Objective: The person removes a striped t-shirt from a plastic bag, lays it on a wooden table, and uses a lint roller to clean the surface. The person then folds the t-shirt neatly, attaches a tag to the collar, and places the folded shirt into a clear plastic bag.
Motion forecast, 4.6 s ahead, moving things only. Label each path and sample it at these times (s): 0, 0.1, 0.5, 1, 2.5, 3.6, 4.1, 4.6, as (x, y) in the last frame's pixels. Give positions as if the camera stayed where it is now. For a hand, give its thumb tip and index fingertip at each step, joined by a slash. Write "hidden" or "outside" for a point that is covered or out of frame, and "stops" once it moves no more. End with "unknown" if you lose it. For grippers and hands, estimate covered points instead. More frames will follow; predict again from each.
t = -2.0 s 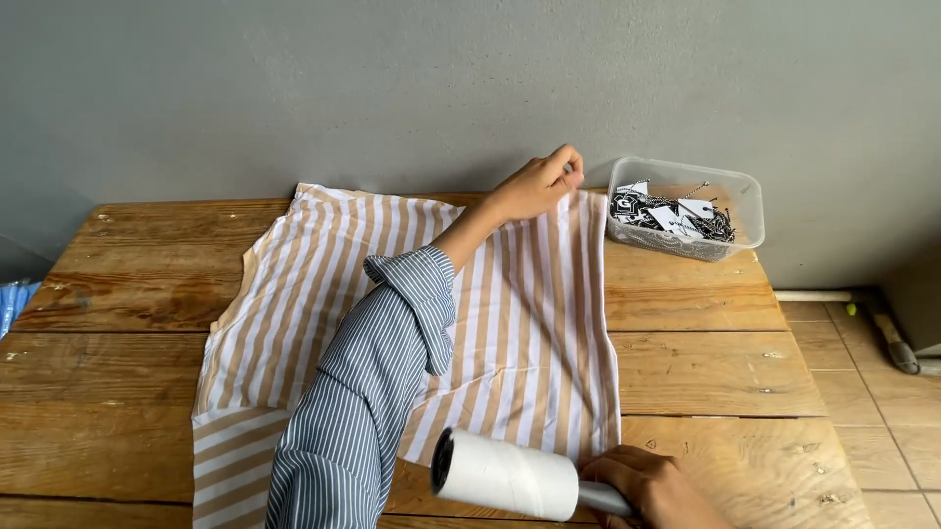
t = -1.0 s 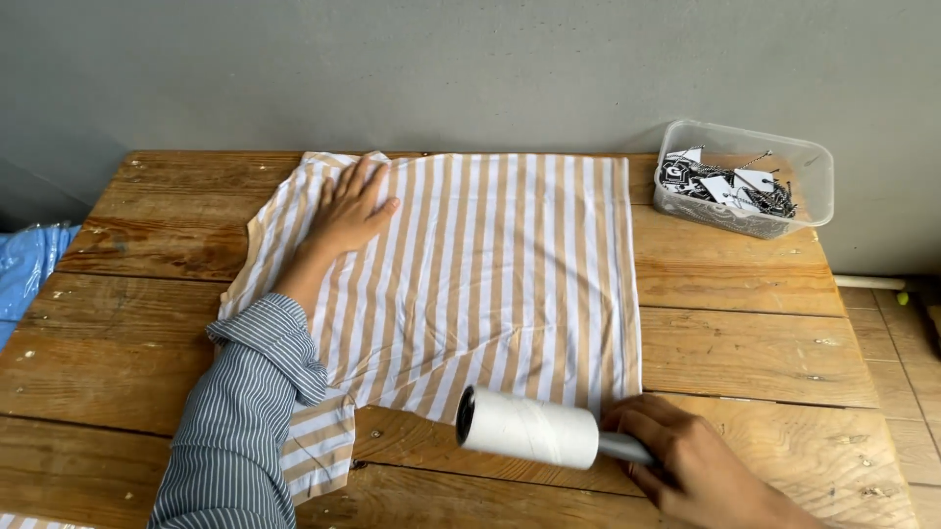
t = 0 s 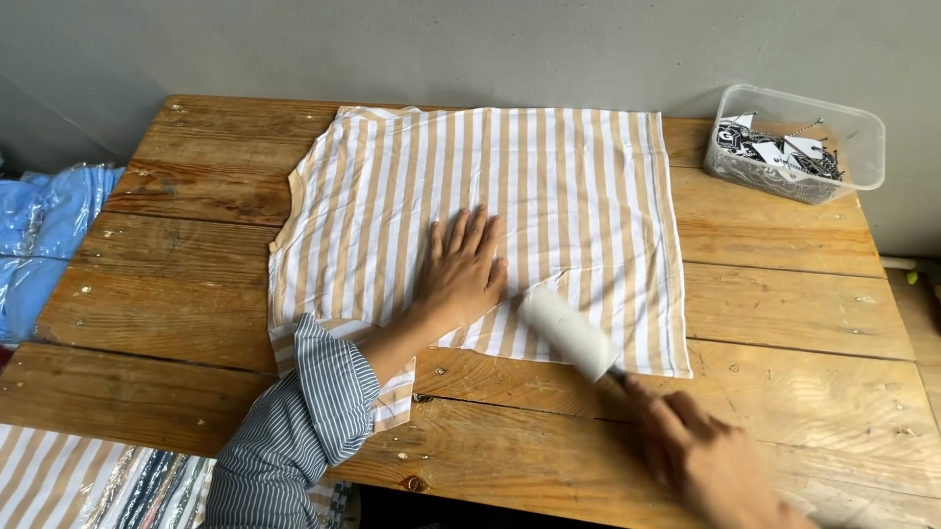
lint roller with gray handle: (579, 342) (598, 338) (714, 268) (453, 297) (361, 197) (293, 424) (348, 362) (573, 182)
left hand: (505, 259)/(497, 213) (504, 258)/(496, 214) (479, 249)/(468, 192) (347, 253)/(330, 214) (304, 187)/(322, 162) (308, 185)/(316, 156) (308, 185)/(317, 157) (300, 189)/(320, 170)
right hand: (655, 419)/(642, 373) (659, 422)/(647, 372) (749, 347)/(753, 312) (529, 333)/(508, 309) (420, 239)/(397, 214) (391, 442)/(343, 409) (431, 397)/(393, 366) (630, 217)/(626, 200)

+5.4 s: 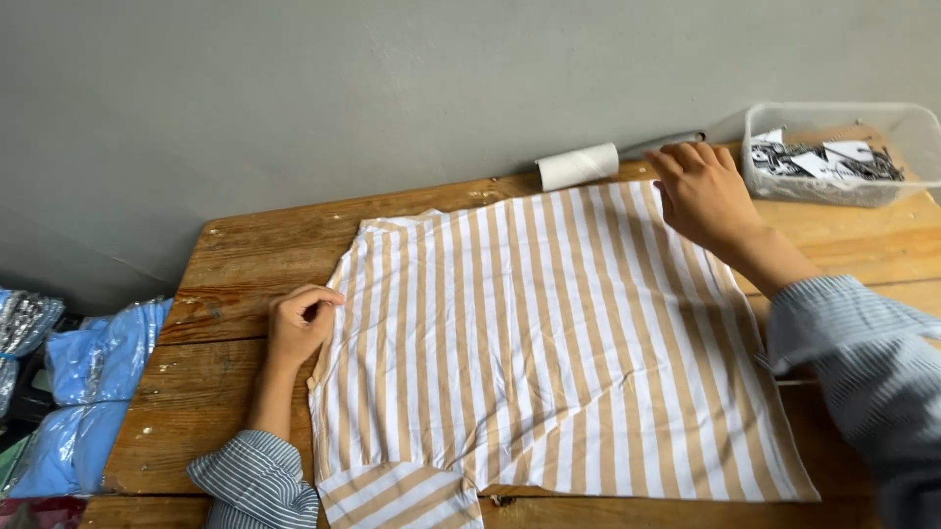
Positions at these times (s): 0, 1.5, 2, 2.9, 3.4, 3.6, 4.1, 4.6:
beige and white striped t-shirt: (537, 345) (559, 326) (550, 333) (553, 337) (557, 331) (558, 339) (558, 339) (562, 322)
left hand: (327, 305)/(344, 303) (367, 409)/(383, 324) (374, 402)/(393, 349) (336, 424)/(332, 353) (352, 335)/(340, 307) (355, 326)/(337, 300) (341, 325)/(343, 311) (406, 251)/(393, 240)
right hand: (663, 195)/(653, 167) (797, 401)/(769, 398) (787, 411)/(758, 389) (807, 421)/(761, 396) (787, 312)/(775, 296) (789, 315)/(778, 303) (787, 316)/(774, 304) (679, 217)/(651, 196)

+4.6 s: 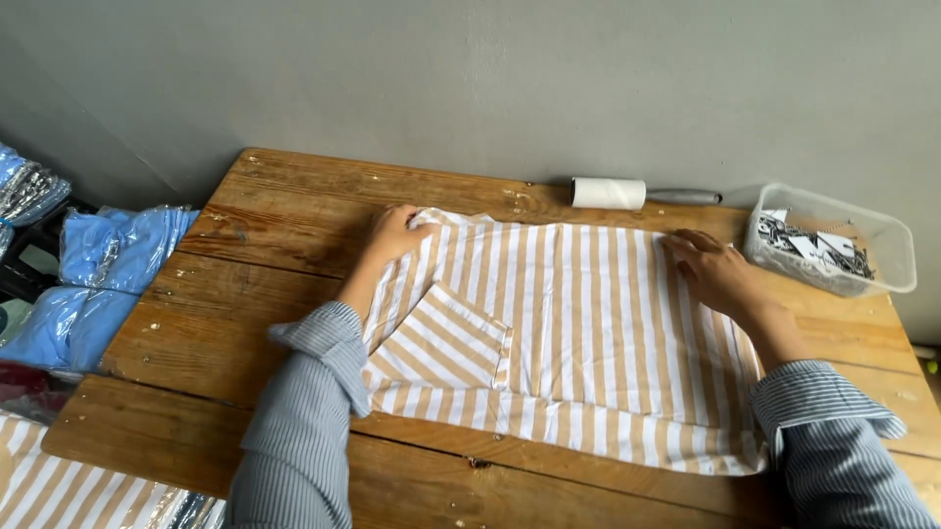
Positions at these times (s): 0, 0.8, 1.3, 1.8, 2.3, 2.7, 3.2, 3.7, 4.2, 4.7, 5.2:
beige and white striped t-shirt: (559, 331) (559, 366) (571, 367) (561, 366) (565, 360) (555, 346) stops
lint roller with gray handle: (631, 194) (631, 194) (631, 194) (631, 194) (631, 194) (631, 194) (631, 194) (621, 199) (629, 295) (677, 314) (716, 278)
left hand: (432, 231)/(420, 217) (395, 272)/(397, 249) (452, 280)/(450, 269) (396, 286)/(372, 257) (396, 236)/(392, 237) (416, 240)/(407, 223) (497, 313)/(497, 263) (442, 281)/(424, 240) (516, 287)/(500, 250) (511, 288)/(496, 249) (445, 270)/(438, 255)
right hand: (682, 265)/(663, 241) (733, 335)/(721, 306) (724, 322)/(717, 296) (725, 322)/(717, 297) (727, 320)/(724, 297) (717, 328)/(715, 286) (696, 287)/(688, 247) (660, 216)/(665, 209) (674, 355)/(665, 321) (710, 377)/(710, 331) (747, 342)/(745, 307)

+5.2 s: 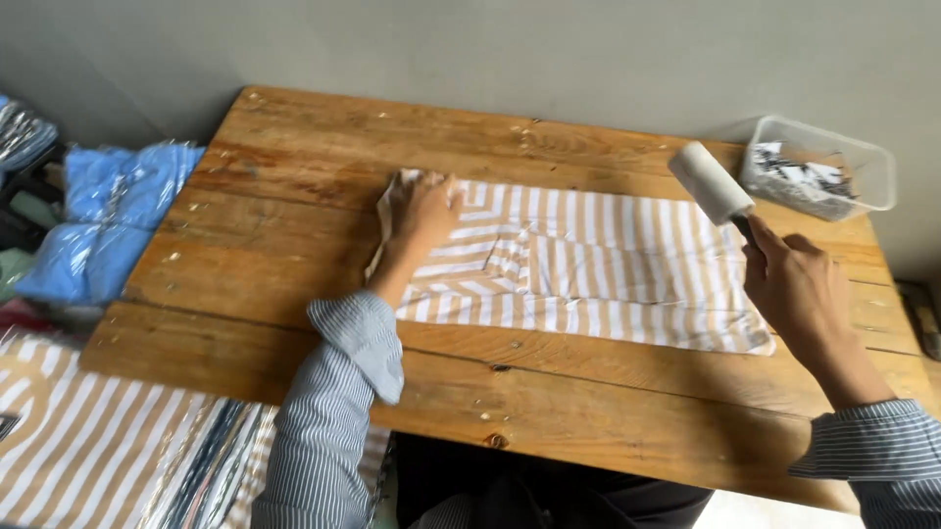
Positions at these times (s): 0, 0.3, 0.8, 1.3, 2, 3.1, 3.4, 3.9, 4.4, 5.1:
beige and white striped t-shirt: (566, 264) (566, 264) (566, 264) (566, 264) (566, 264) (606, 267) (597, 269) (649, 273) (583, 267) (566, 269)
lint roller with gray handle: (720, 195) (493, 222) (458, 251) (718, 208) (747, 280) (812, 295) stops
left hand: (462, 194)/(454, 183) (411, 199)/(423, 176) (395, 196)/(407, 176) (393, 202)/(402, 173) (520, 303)/(504, 252) (719, 206)/(735, 219) (764, 198)/(789, 206) (677, 131)/(718, 149) (505, 188)/(519, 181) (537, 302)/(574, 254)
right hand: (746, 252)/(745, 221) (541, 289)/(523, 249) (513, 324)/(492, 281) (733, 267)/(727, 226) (767, 374)/(764, 322) (778, 355)/(810, 293) (770, 329)/(784, 293) (747, 300)/(741, 282) (527, 300)/(526, 277) (612, 355)/(605, 296)

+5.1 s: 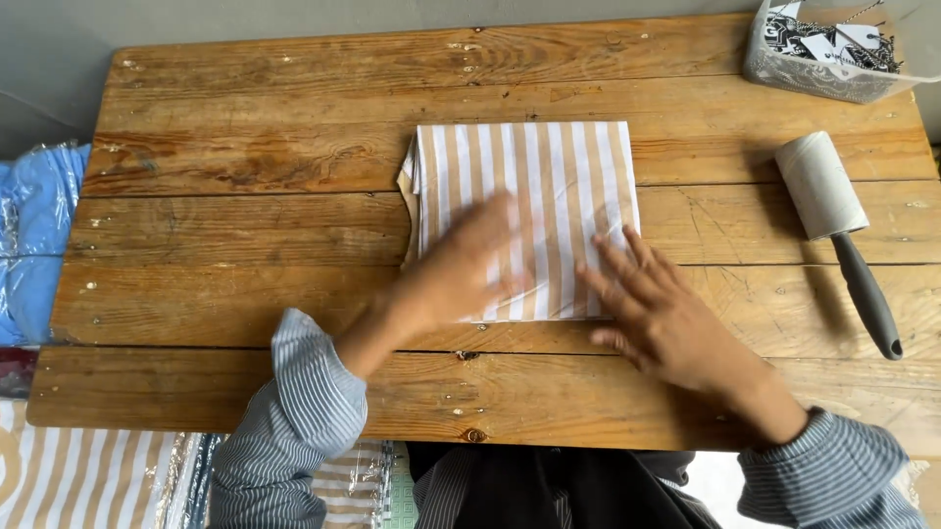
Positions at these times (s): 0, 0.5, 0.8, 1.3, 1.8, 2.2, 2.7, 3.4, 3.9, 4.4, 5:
beige and white striped t-shirt: (529, 217) (529, 217) (529, 217) (529, 217) (529, 217) (529, 217) (529, 217) (529, 217) (517, 249) (590, 200) (604, 186)
lint roller with gray handle: (834, 216) (834, 216) (786, 196) (624, 128) (527, 146) (555, 199) (460, 330) (465, 358) (612, 255) (816, 61) (705, 193)
left hand: (497, 281)/(532, 217) (603, 392)/(613, 286) (634, 402)/(654, 302) (639, 412)/(660, 315) (642, 384)/(646, 288) (438, 264)/(427, 228) (318, 248)/(321, 210) (403, 316)/(404, 293) (575, 164)/(586, 137) (585, 75)/(591, 35) (478, 265)/(496, 259)
right hand: (587, 337)/(572, 268) (803, 281)/(868, 233) (826, 261)/(826, 242) (693, 148)/(671, 116) (583, 162)/(561, 133) (618, 273)/(593, 224) (534, 418)/(507, 364) (527, 443)/(510, 385) (609, 331)/(629, 330) (733, 191)/(765, 187) (710, 264)/(720, 253)

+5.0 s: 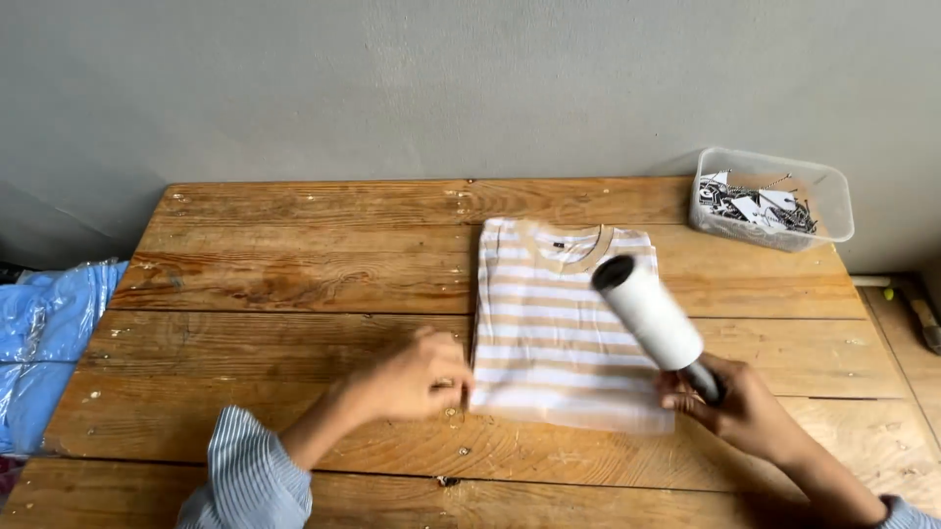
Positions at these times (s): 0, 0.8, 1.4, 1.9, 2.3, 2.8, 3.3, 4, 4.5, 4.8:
beige and white striped t-shirt: (570, 323) (574, 349) stops
lint roller with gray handle: (660, 329) (569, 296) (551, 251) (469, 437) (617, 389) (639, 331) (576, 218) (568, 209) stops
white hang tag with string: (778, 198) (778, 198) (778, 198) (778, 198) (778, 198) (778, 198) (778, 198) (775, 191) (781, 174) (826, 123)
left hand: (459, 390)/(476, 385) (610, 492)/(647, 413) (578, 430)/(595, 390) (390, 351)/(389, 312) (569, 393)/(547, 334) (565, 401)/(548, 341) (559, 429)/(544, 367) (524, 353)/(534, 347) stops
right hand: (671, 395)/(679, 385) (638, 342)/(616, 306) (594, 306)/(583, 273) (537, 524)/(518, 462) (634, 465)/(640, 415) (667, 402)/(664, 351) (635, 237)/(619, 216) (796, 204)/(798, 206) (787, 175)/(800, 171) (827, 128)/(843, 119)

